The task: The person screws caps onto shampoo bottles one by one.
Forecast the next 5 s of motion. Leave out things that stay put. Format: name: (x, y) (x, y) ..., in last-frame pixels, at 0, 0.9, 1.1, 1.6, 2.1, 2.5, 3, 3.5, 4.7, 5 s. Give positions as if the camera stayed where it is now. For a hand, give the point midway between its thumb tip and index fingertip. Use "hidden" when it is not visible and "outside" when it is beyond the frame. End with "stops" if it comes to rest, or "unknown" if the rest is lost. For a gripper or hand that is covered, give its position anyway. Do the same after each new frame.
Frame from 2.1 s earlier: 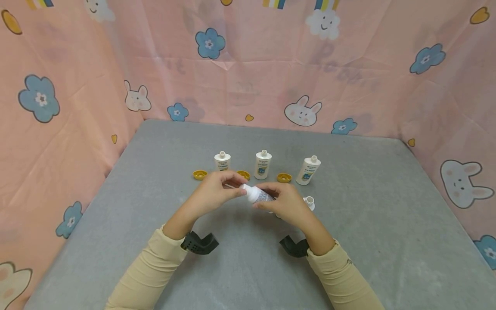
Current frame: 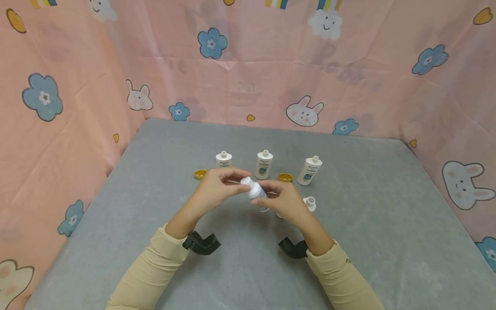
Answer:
small white bottle with purple label: (258, 195) (251, 196) (246, 195) (241, 197) stops
small white screw cap: hidden hidden hidden hidden hidden (282, 212) (282, 212) (282, 212) (284, 202) (278, 194)
left hand: (258, 182) (257, 182) (254, 183) (252, 185) (253, 187) (264, 184) (290, 204) (294, 208) (294, 203) (287, 194)
right hand: (260, 192) (258, 192) (259, 191) (260, 191) (262, 189) (286, 179) (313, 186) (315, 201) (306, 201) (301, 196)

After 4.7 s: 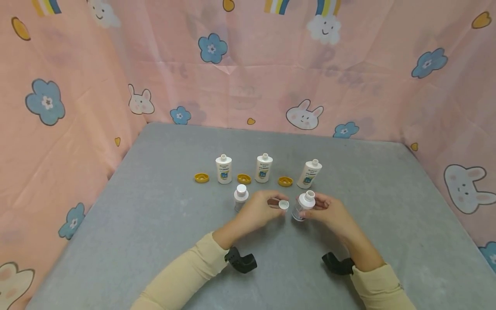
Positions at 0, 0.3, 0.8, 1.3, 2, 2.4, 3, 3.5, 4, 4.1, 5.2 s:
small white bottle with purple label: (304, 206) (299, 202) (291, 196) (287, 195) (287, 199) stops
small white screw cap: (284, 205) (278, 197) (269, 187) (267, 186) (271, 193) stops
left hand: (293, 206) (287, 197) (280, 188) stops
right hand: (306, 204) (301, 199) (294, 197) (289, 200) stops

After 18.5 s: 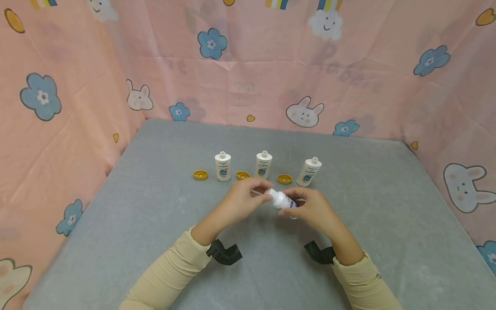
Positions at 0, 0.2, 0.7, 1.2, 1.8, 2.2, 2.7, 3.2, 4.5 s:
small white screw cap: (270, 194) (271, 193) (270, 194) (270, 192) (271, 193) (274, 194) (278, 195) (287, 191) (289, 193)
left hand: (280, 192) (280, 190) (280, 193) (280, 191) (281, 193) (284, 193) (290, 194) (298, 190) (262, 166)
right hand: (286, 203) (286, 203) (285, 204) (285, 203) (285, 204) (287, 204) (290, 205) (291, 200) (291, 186)

